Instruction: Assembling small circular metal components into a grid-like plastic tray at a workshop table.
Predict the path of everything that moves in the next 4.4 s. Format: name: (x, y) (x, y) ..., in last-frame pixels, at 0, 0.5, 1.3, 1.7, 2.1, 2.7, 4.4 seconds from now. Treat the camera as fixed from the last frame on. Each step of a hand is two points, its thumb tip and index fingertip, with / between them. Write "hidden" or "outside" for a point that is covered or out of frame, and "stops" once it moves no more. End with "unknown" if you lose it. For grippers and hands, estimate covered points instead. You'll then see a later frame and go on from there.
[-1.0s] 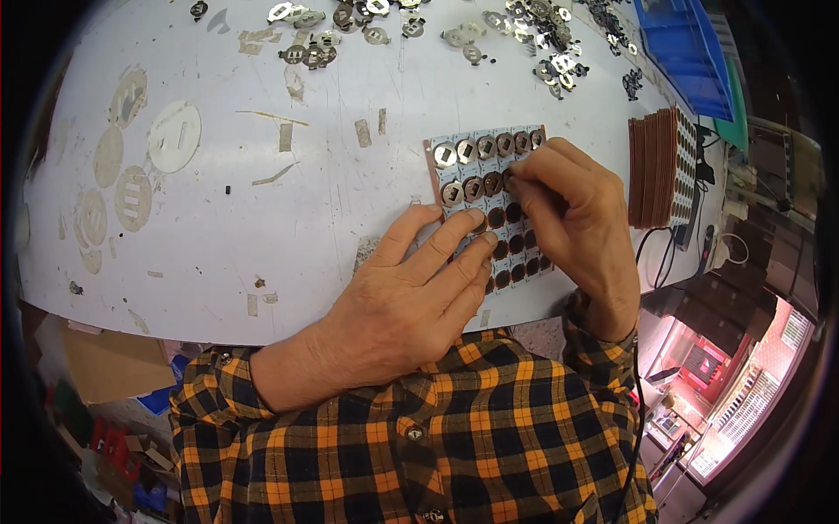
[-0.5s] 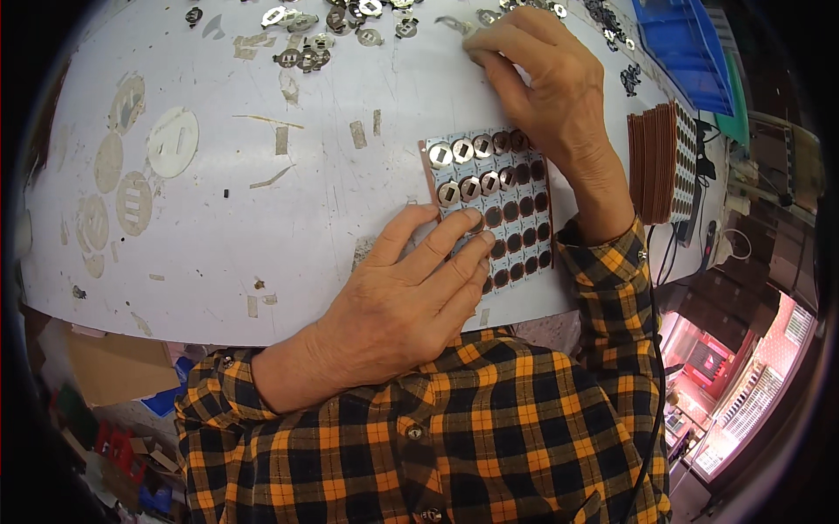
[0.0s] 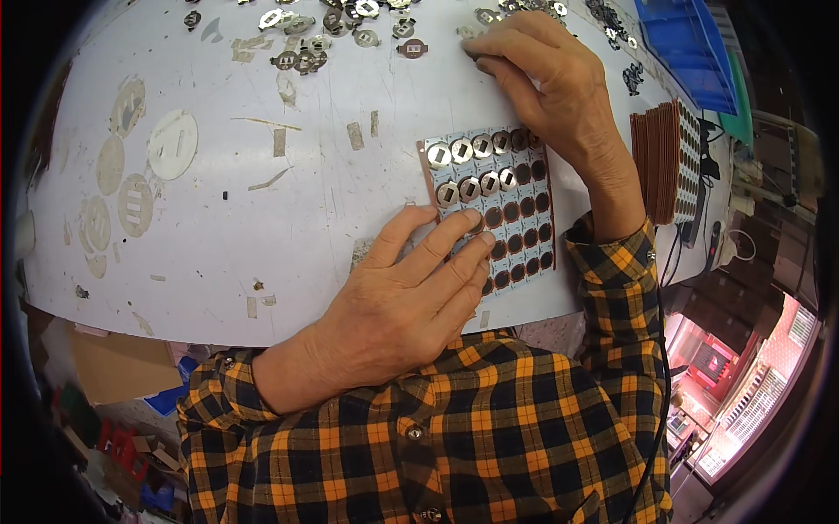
round metal battery clip: (473, 54) (553, 143) (523, 174) stops
round metal battery clip: (467, 31) (467, 31) (467, 31) (467, 31) (468, 41) (541, 169) hidden
right hand: (494, 58)/(477, 43) (554, 136)/(550, 116) (532, 182)/(532, 164) (531, 191)/(528, 169) (482, 44)/(483, 35) (556, 172)/(553, 157) (436, 57)/(445, 47)

